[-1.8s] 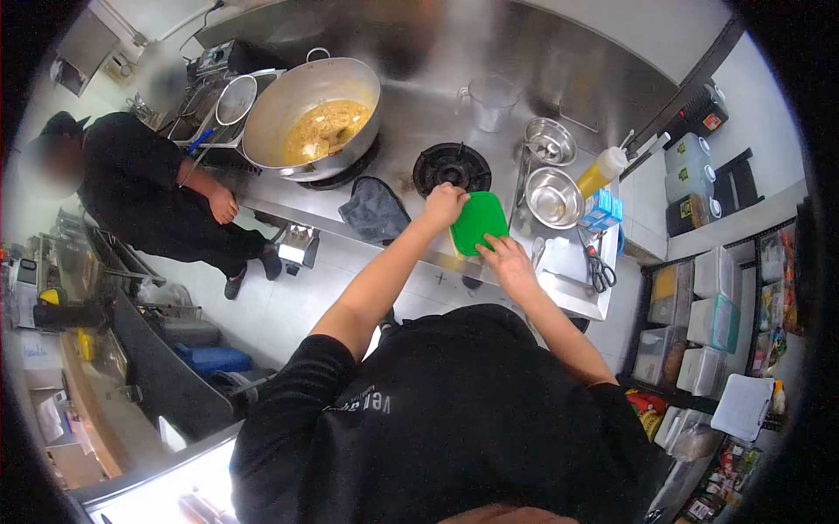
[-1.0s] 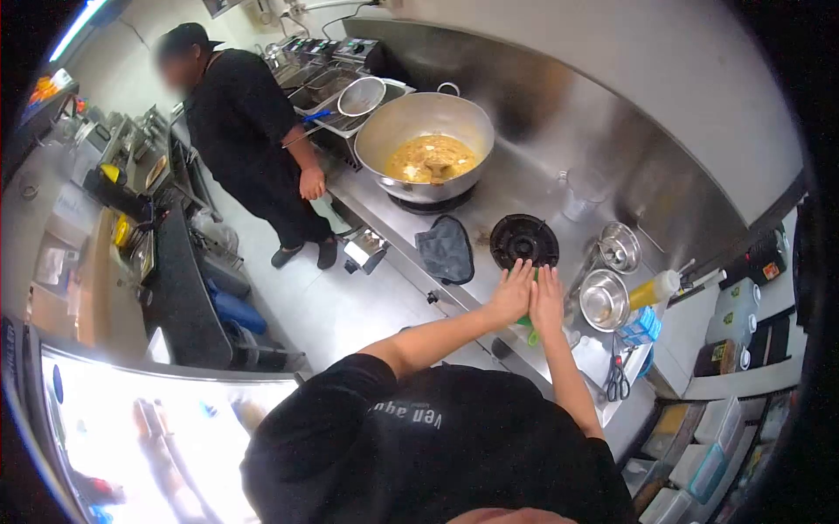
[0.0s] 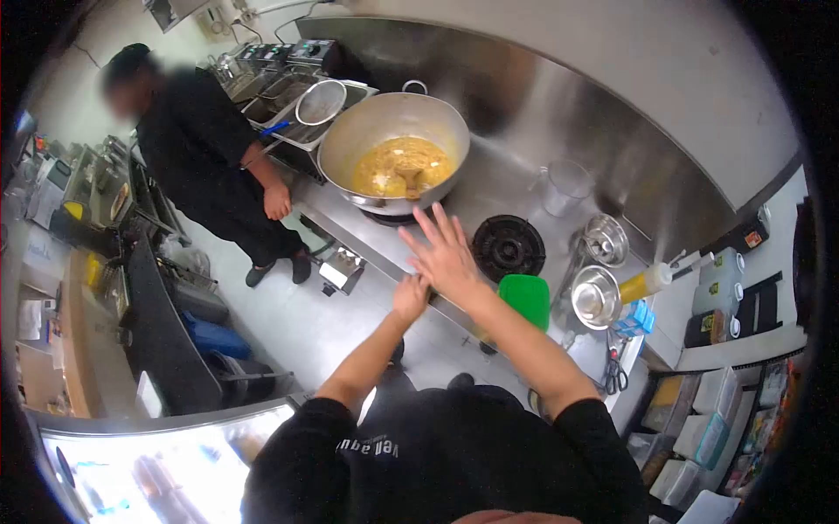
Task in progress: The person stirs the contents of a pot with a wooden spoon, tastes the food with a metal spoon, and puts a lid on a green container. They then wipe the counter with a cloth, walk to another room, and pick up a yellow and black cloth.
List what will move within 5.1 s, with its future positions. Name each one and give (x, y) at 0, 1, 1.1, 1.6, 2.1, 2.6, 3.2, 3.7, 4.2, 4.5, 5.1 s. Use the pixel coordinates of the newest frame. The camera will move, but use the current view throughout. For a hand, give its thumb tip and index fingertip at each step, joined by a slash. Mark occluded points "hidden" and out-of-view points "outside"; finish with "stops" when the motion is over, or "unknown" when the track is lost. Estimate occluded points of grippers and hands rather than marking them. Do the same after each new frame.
dark gray cloth: (422, 272) (349, 188) (349, 188) (361, 187) (360, 187) (360, 190) (358, 187) (358, 190) (336, 283) (377, 283) (512, 458)
wooden spoon: (412, 182) (387, 175) (402, 156) (413, 145) (384, 168) (438, 174) (407, 144) (391, 168) (421, 153) (419, 180) (419, 180)
left hand: (427, 287)/(427, 276) (361, 213)/(351, 184) (361, 209)/(354, 180) (357, 206)/(365, 185) (354, 204)/(362, 187) (354, 209)/(361, 190) (357, 207)/(364, 186) (355, 206)/(367, 185) (344, 278)/(333, 273) (384, 287)/(374, 277) (522, 456)/(540, 442)
right hand: (413, 255)/(408, 226) (408, 176)/(413, 176) (427, 159)/(431, 160) (437, 140)/(440, 141) (408, 156)/(412, 157) (453, 155)/(455, 158) (426, 146)/(429, 149) (416, 163)/(417, 166) (424, 158)/(425, 139) (450, 314)/(455, 296) (536, 413)/(538, 402)

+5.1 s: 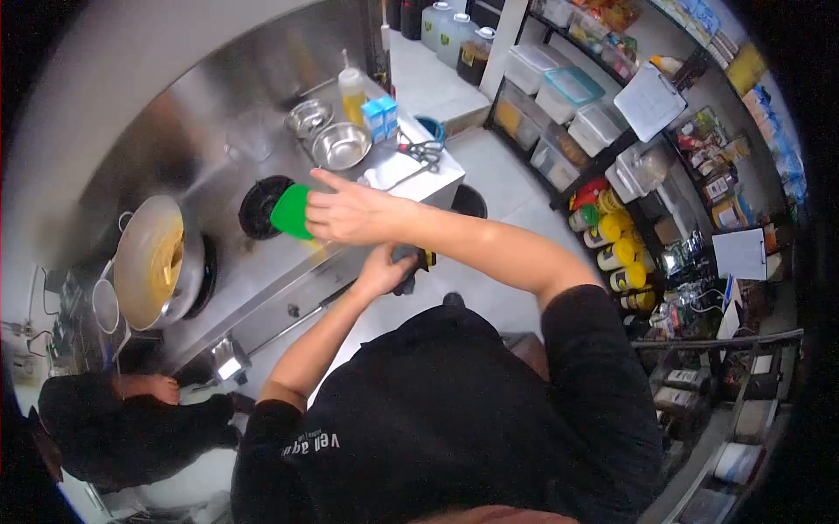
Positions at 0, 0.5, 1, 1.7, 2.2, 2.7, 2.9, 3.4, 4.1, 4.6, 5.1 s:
dark gray cloth: (409, 265) (457, 192) (525, 94) (462, 72) (343, 268) (322, 383) (291, 365) (229, 346) (144, 390) (168, 341) (188, 369)
wooden spoon: (174, 259) (174, 259) (174, 259) (174, 259) (174, 259) (174, 259) (174, 259) (174, 259) (174, 259) (147, 262) (163, 262)
left hand: (413, 255)/(409, 234) (480, 183)/(469, 165) (558, 111)/(564, 98) (484, 79)/(483, 59) (360, 253)/(339, 259) (323, 381)/(316, 394) (279, 369)/(272, 376) (208, 347)/(209, 347) (123, 379)/(126, 388) (135, 337)/(134, 341) (159, 362)/(159, 368)
right hand: (330, 222)/(316, 217) (463, 132)/(464, 129) (423, 150)/(421, 148) (416, 164)/(414, 160) (476, 220)/(470, 216) (482, 227)/(480, 222) (408, 257)/(420, 249) (225, 287)/(224, 283) (176, 233)/(167, 224) (158, 253)/(159, 252) (154, 234)/(159, 235)

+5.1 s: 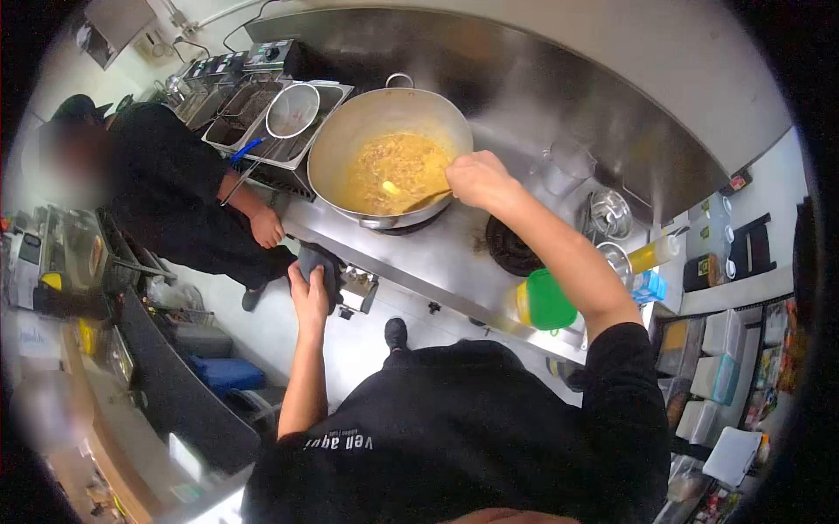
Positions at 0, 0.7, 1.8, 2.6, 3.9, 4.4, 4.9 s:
dark gray cloth: (320, 270) (409, 297) (472, 272) stops
wooden spoon: (427, 200) (444, 184) stops
squeeze bottle of yellow oil: (653, 254) (653, 254) (653, 254) (653, 254) (445, 210) (168, 220) (178, 193)
white plastic measuring spoon: (593, 324) (593, 324) (593, 324) (593, 324) (593, 324) (593, 324) (593, 353)
left hand: (315, 264)/(304, 260) (432, 304)/(417, 290) (553, 275)/(556, 266) (542, 272)/(541, 262) (491, 196)/(469, 164) (150, 185)/(139, 216) (169, 164)/(151, 193)
right hand: (456, 176)/(456, 180) (496, 309)/(494, 301) (566, 357)/(581, 347) (663, 294)/(683, 285) (642, 298)/(666, 221) (628, 312)/(630, 290) (610, 366)/(617, 351)

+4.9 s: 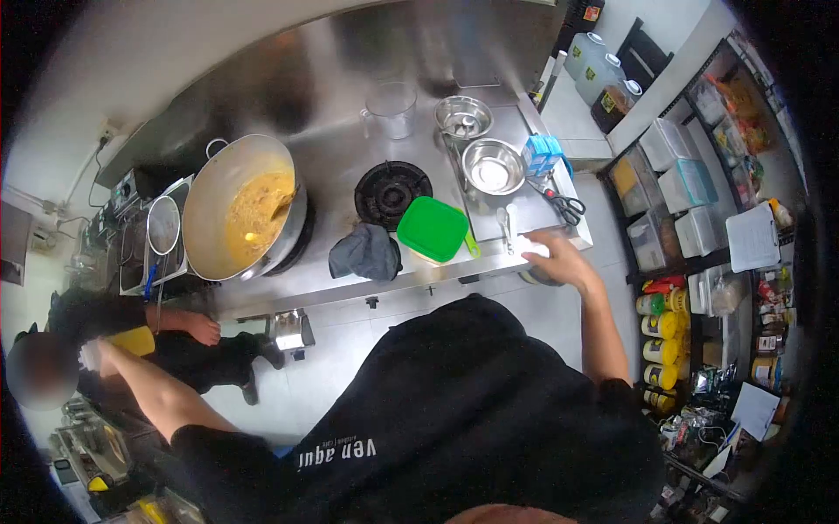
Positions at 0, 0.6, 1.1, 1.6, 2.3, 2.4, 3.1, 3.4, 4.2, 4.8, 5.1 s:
dark gray cloth: (364, 253) (364, 253) (364, 253) (364, 253) (361, 274) (337, 292) (244, 275) stops
wooden spoon: (282, 207) (282, 207) (282, 207) (282, 207) (282, 207) (282, 207) (255, 176) (220, 225) (230, 192) (264, 217) (240, 191)
squeeze bottle of yellow oil: (121, 346) (118, 349) (117, 355) (142, 435) (142, 435) (142, 435) (142, 435) hidden hidden hidden hidden
white plastic measuring spoon: (528, 246) (486, 174) (486, 174) (486, 174) (486, 174) (486, 174) hidden hidden hidden hidden hidden
left hand: (102, 329)/(106, 359) (100, 331)/(103, 362) (95, 340)/(99, 365) (125, 358)/(128, 381) (353, 275)/(346, 265) (331, 295)/(321, 294) (247, 286)/(229, 268) (235, 282)/(232, 269) stops
right hand: (525, 251)/(529, 231) (469, 290)/(474, 267) (444, 299)/(449, 276) (458, 284)/(452, 272) (316, 193)/(308, 178) (296, 193)/(288, 180) (263, 167)/(270, 166) (235, 214)/(245, 204) (249, 181)/(255, 181) (276, 199)/(282, 198) (259, 177)/(263, 177)

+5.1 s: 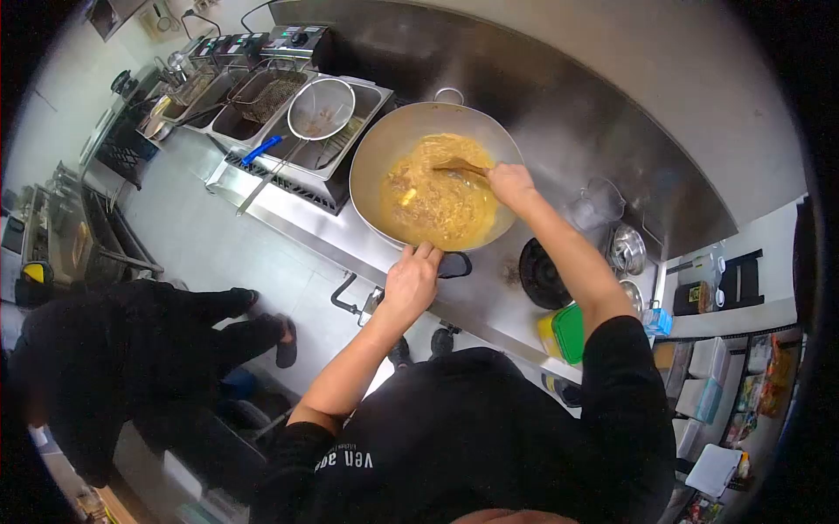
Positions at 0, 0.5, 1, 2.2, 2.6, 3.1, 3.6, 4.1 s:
wooden spoon: (463, 166) (461, 206) (429, 157) (466, 222) (486, 235) (492, 167) (420, 197) (463, 212)
right hand: (497, 176)/(496, 177) (492, 209)/(497, 206) (457, 162)/(466, 161) (498, 230)/(503, 232) (519, 227)/(520, 229) (514, 171)/(520, 171) (447, 201)/(455, 195) (497, 214)/(496, 214)

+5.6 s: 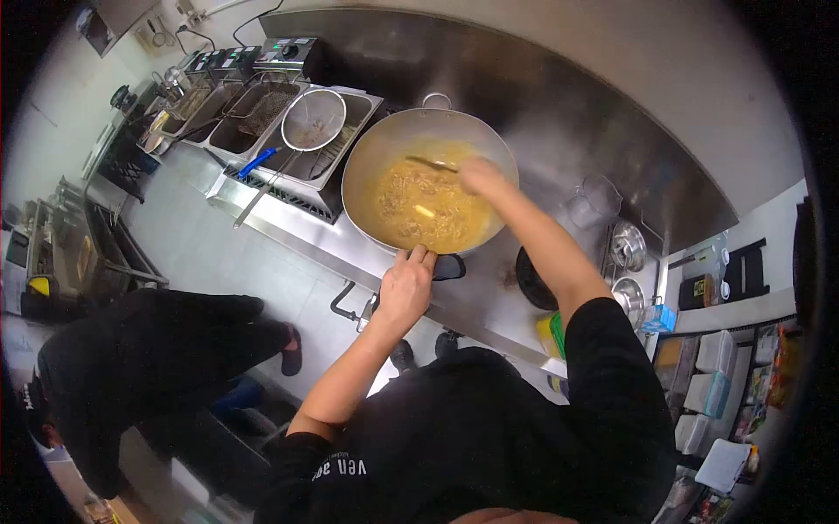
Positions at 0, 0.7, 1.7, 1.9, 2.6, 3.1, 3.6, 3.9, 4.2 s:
dark gray cloth: (447, 267) (486, 313) (473, 311) (473, 311) (473, 311) (473, 311) (473, 311) (473, 311) hidden
wooden spoon: (434, 164) (452, 209) (574, 215) (542, 211) (466, 171) (441, 197) (459, 197) (489, 167) (487, 191)
small metal spoon: hidden hidden hidden (636, 254) (337, 257) (374, 198) (409, 197) (405, 220) (446, 416)
left hand: (423, 272)/(432, 251) (481, 329)/(493, 303) (630, 250)/(626, 243) (632, 259)/(629, 254) (320, 289)/(316, 291) (354, 206)/(354, 206) (386, 204)/(380, 200) (361, 227)/(356, 220) (300, 419)/(293, 384)
right hand: (466, 177)/(468, 175) (486, 229)/(486, 227) (595, 255)/(585, 249) (572, 224)/(562, 219) (492, 189)/(491, 187) (500, 236)/(498, 230) (525, 251)/(518, 235) (565, 220)/(559, 205) (558, 221)/(554, 210)

